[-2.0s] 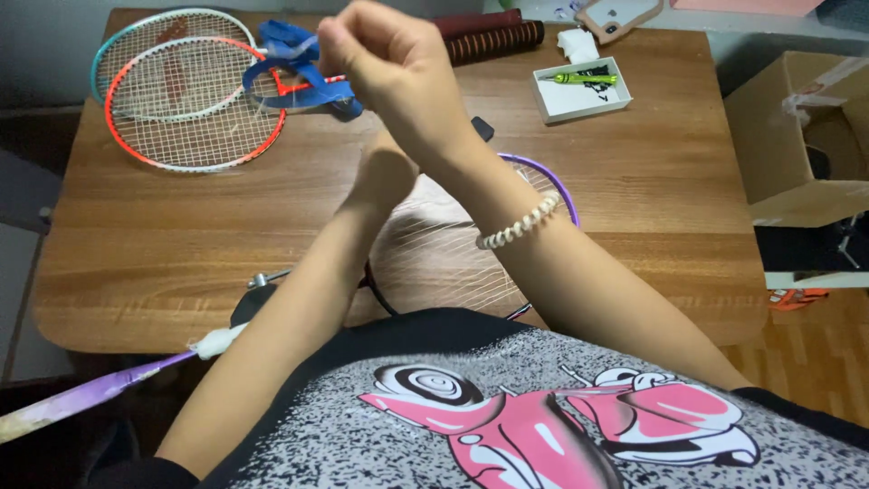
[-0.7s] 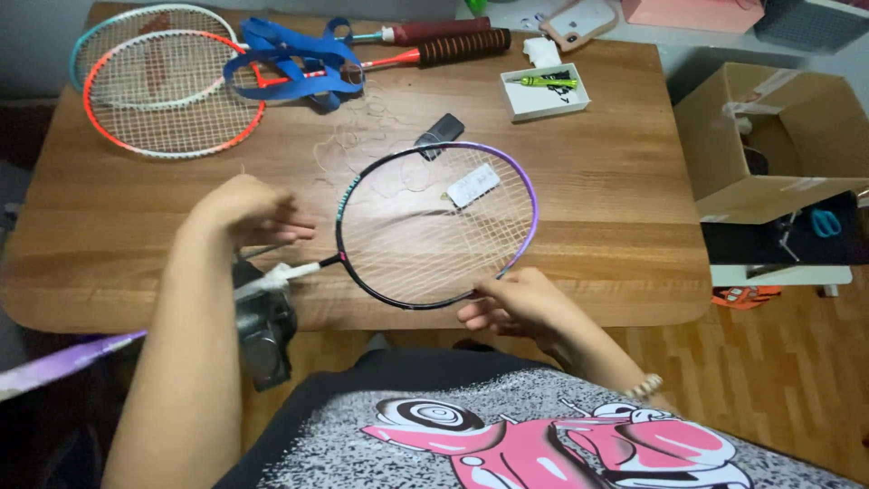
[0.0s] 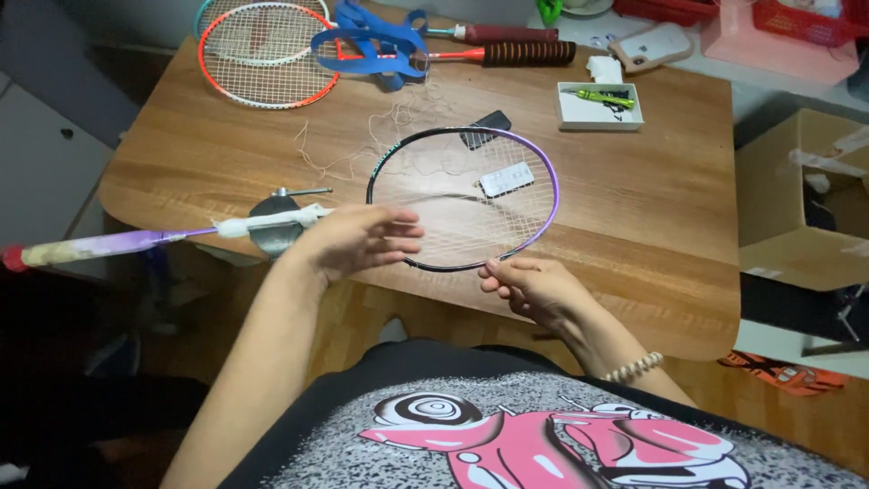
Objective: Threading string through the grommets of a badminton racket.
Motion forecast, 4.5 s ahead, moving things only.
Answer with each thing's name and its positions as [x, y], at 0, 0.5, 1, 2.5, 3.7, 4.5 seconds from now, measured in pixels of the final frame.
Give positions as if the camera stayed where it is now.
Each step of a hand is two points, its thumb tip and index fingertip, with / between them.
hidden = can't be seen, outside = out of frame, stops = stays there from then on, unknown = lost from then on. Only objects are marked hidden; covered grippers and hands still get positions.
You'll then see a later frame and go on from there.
thin white racket string: [387, 139] [478, 320] [468, 313] [466, 352] [460, 337] [443, 347]
left hand: [399, 210]/[413, 219] [464, 302]/[465, 319] [465, 292]/[469, 293] [447, 352]/[447, 367] [433, 330]/[433, 336] [418, 349]/[425, 354]
right hand: [492, 261]/[486, 274] [488, 278]/[497, 300] [474, 295]/[489, 315] [479, 325]/[459, 300] [487, 330]/[485, 342] [491, 332]/[472, 320]

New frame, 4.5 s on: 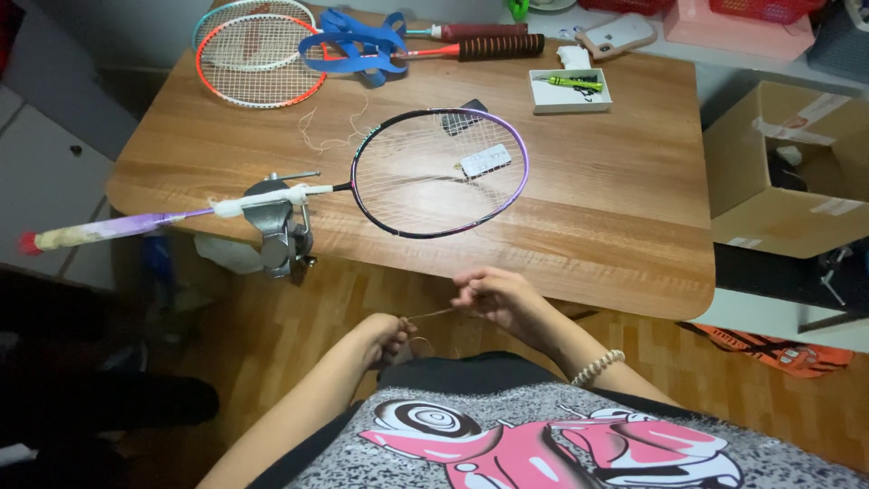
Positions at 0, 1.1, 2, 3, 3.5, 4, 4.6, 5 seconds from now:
thin white racket string: [432, 314] [425, 315] [431, 324] [509, 303] [440, 345] [463, 315] [468, 309] [435, 291]
left hand: [410, 324]/[416, 329] [371, 328]/[371, 334] [416, 309]/[419, 324] [462, 246]/[470, 235] [383, 330]/[396, 324] [320, 352]/[323, 359] [443, 268]/[451, 284] [408, 310]/[416, 326]
right hand: [474, 286]/[456, 277] [482, 271]/[465, 263] [501, 346]/[479, 338] [525, 363]/[524, 367] [499, 337]/[471, 321] [486, 271]/[476, 285] [492, 336]/[487, 339] [492, 224]/[471, 225]

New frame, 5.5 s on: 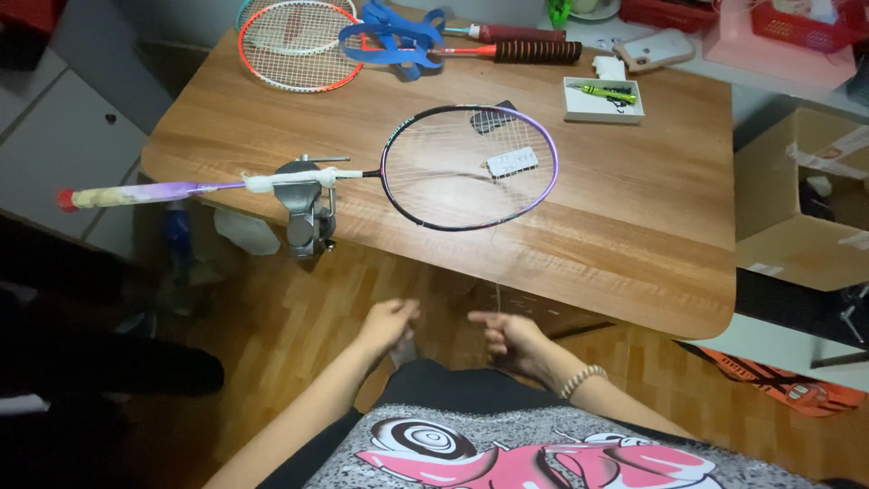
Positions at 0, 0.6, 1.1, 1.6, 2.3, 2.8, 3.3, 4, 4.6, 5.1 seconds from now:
thin white racket string: [497, 299] [457, 345] [533, 254] [495, 172] [472, 139] [466, 131] [456, 124] [440, 94] [436, 95] [442, 81]
left hand: [413, 306]/[416, 310] [445, 301]/[455, 312] [406, 287]/[415, 291] [434, 138]/[449, 157] [378, 101]/[385, 101] [385, 114]/[397, 131] [414, 79]/[416, 75] [435, 90]/[435, 96] [438, 95]/[433, 104] [446, 78]/[440, 85]
right hand: [495, 315]/[472, 312] [534, 378]/[525, 371] [547, 200]/[524, 209] [525, 169]/[572, 146] [457, 84]/[458, 77] [456, 76]/[459, 73] [449, 82]/[454, 78] [444, 83]/[450, 78] [445, 81]/[449, 77] [444, 71]/[454, 83]

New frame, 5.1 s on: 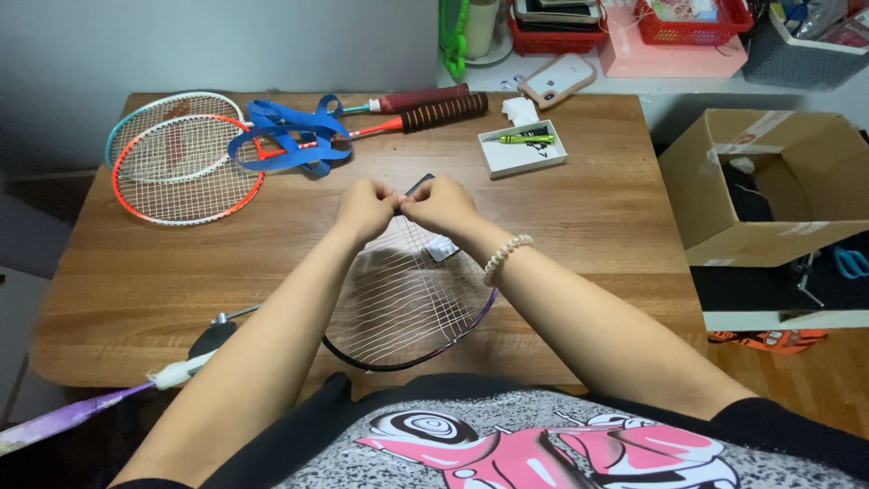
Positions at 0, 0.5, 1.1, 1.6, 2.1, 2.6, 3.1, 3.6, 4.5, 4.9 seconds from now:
thin white racket string: [399, 206] [401, 211] [416, 202] [399, 196] [412, 183] [413, 165] [366, 154] [415, 130] [414, 117] [347, 150]
left hand: [401, 198]/[397, 205] [380, 172]/[388, 159] [413, 207]/[413, 199] [394, 176]/[393, 182] [403, 159]/[401, 162] [409, 183]/[411, 189] [330, 113]/[341, 119] [413, 175]/[424, 180] [410, 175]/[418, 180] [291, 84]/[306, 83]
right hand: [401, 204]/[413, 209] [400, 211]/[406, 210] [419, 192]/[423, 199] [406, 201]/[406, 199] [418, 180]/[418, 184] [434, 128]/[425, 114] [393, 187]/[392, 192] [444, 55]/[426, 57] [419, 41]/[406, 49] [390, 184]/[388, 197]

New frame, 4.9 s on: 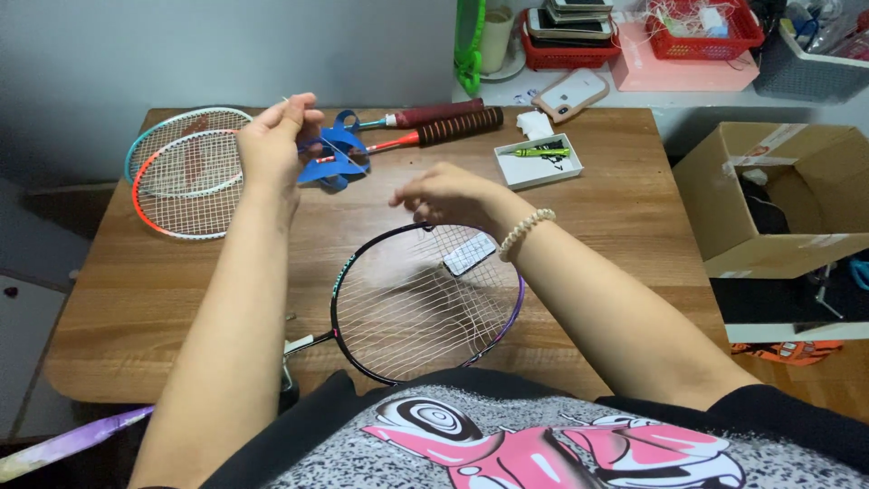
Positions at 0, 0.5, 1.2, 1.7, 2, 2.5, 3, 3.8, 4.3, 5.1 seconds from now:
thin white racket string: [356, 163] [400, 143] [396, 130] [360, 160] [339, 171] [309, 188] [390, 162] [318, 198] [381, 175] [354, 199]
left hand: [302, 100]/[316, 99] [394, 173]/[409, 188] [373, 168]/[387, 171] [319, 122]/[335, 125] [222, 107]/[240, 100] [192, 163]/[199, 157] [386, 209]/[393, 202] [181, 192]/[189, 176] [406, 205]/[417, 211] [284, 187]/[304, 184]
right hand: [398, 196]/[395, 208] [410, 95]/[397, 97] [388, 104]/[379, 112] [401, 162]/[409, 161] [388, 179]/[394, 200] [389, 225]/[395, 227] [380, 113]/[378, 121] [387, 212]/[387, 211] [378, 136]/[371, 128] [387, 185]/[379, 186]

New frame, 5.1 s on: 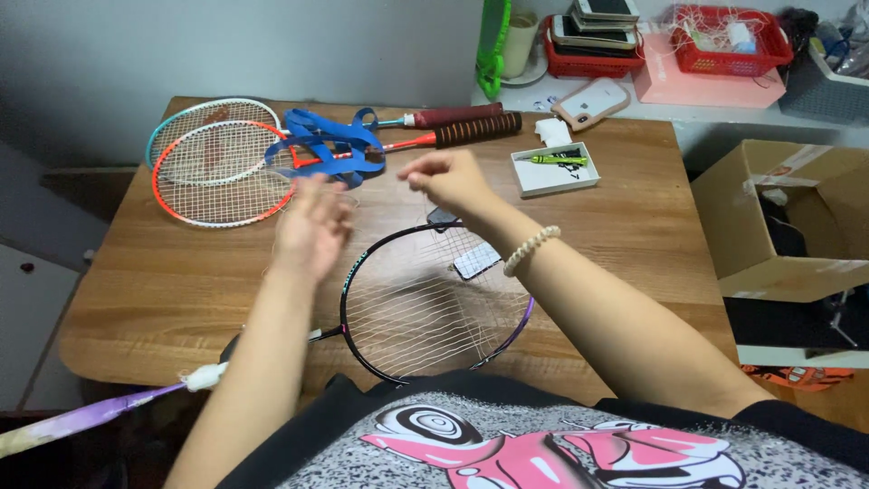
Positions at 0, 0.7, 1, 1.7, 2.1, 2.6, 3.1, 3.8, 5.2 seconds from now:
thin white racket string: [373, 193] [407, 175] [438, 80] [340, 175] [368, 118] [363, 182] [377, 182] [435, 145] [382, 196]
left hand: [305, 178]/[324, 175] [429, 206]/[400, 187] [430, 195]/[423, 181] [247, 124]/[250, 114] [331, 156]/[338, 158] [363, 181]/[375, 181] [317, 161]/[336, 157] [428, 210]/[437, 205] [380, 192]/[387, 195]
right hand: [406, 181]/[399, 181] [425, 152]/[418, 140] [470, 9]/[466, 3] [391, 206]/[388, 217] [398, 77]/[388, 86] [393, 184]/[394, 184] [417, 194]/[420, 205] [456, 69]/[461, 61] [382, 200]/[401, 227]

